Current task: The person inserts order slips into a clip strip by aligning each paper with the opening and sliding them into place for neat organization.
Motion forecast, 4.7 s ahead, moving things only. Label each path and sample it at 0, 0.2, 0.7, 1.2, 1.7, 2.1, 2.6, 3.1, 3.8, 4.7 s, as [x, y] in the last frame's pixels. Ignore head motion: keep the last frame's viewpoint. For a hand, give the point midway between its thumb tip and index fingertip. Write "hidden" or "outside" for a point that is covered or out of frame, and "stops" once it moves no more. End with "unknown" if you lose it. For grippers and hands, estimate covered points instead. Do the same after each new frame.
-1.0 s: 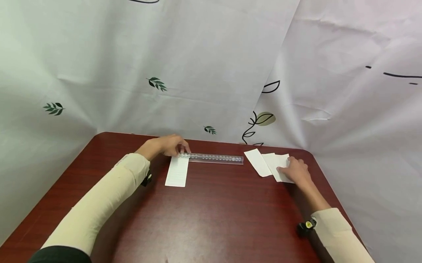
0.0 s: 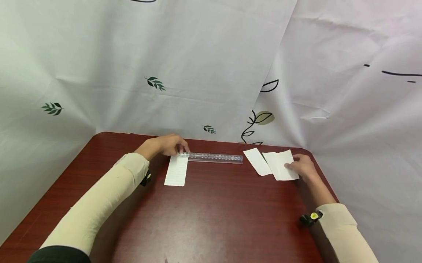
white paper order slip: [286, 165] [288, 163] [289, 162] [285, 163] [278, 165] [272, 165] [265, 167] [259, 169] [253, 170] [245, 169]
right hand: [290, 163] [291, 163] [295, 164] [284, 164] [277, 164] [271, 164] [264, 165] [258, 165] [252, 167] [246, 166]

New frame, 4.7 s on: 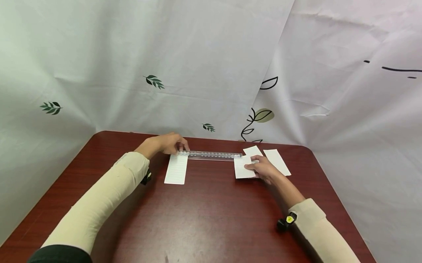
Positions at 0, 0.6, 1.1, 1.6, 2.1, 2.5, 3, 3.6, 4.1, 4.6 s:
white paper order slip: [245, 167] [244, 170] [244, 171] [244, 171] [243, 172] [243, 172] [242, 172] [240, 171] [237, 171] [234, 171]
right hand: [246, 164] [245, 163] [244, 163] [245, 163] [237, 167] [235, 167] [234, 168] [231, 167] [229, 168] [225, 169]

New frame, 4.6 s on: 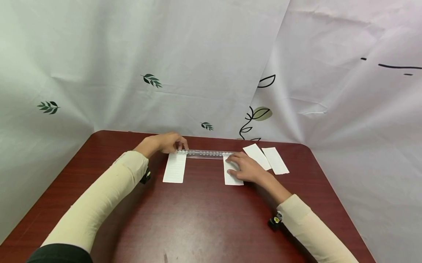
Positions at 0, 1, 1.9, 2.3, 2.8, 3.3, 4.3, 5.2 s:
white paper order slip: [233, 169] [225, 170] [217, 170] [212, 170] [208, 169] [205, 169] [198, 169] [194, 169]
right hand: [224, 167] [216, 168] [207, 167] [203, 167] [199, 167] [195, 167] [188, 166] [185, 166]

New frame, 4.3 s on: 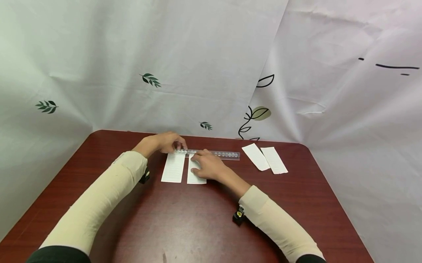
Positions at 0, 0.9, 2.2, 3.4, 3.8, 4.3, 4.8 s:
right hand: [187, 166] [184, 166] [183, 165] [200, 161] [211, 161] [222, 160] [230, 160]

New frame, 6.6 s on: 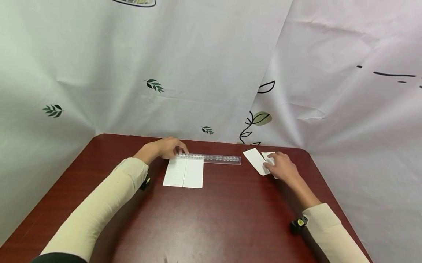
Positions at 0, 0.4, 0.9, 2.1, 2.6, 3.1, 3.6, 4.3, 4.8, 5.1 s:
white paper order slip: [274, 165] [274, 165] [274, 164] [280, 160] [282, 156] [275, 161] [266, 166] [256, 168] [252, 169] [250, 169]
right hand: [265, 161] [272, 160] [274, 160] [279, 158] [284, 152] [274, 159] [264, 163] [255, 164] [252, 164] [251, 162]

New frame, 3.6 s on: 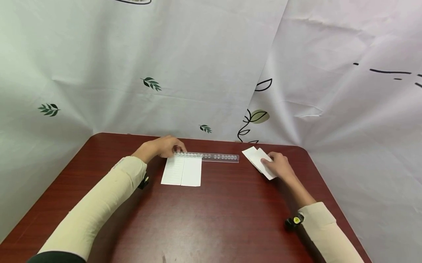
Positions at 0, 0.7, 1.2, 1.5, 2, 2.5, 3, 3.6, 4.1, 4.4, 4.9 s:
white paper order slip: [264, 164] [254, 166] [250, 167] [248, 167] [245, 170] [241, 170] [240, 171] [240, 173] [239, 172] stops
right hand: [262, 161] [253, 162] [250, 162] [249, 161] [241, 169] [234, 165] [236, 165] [232, 172] [230, 171] stops

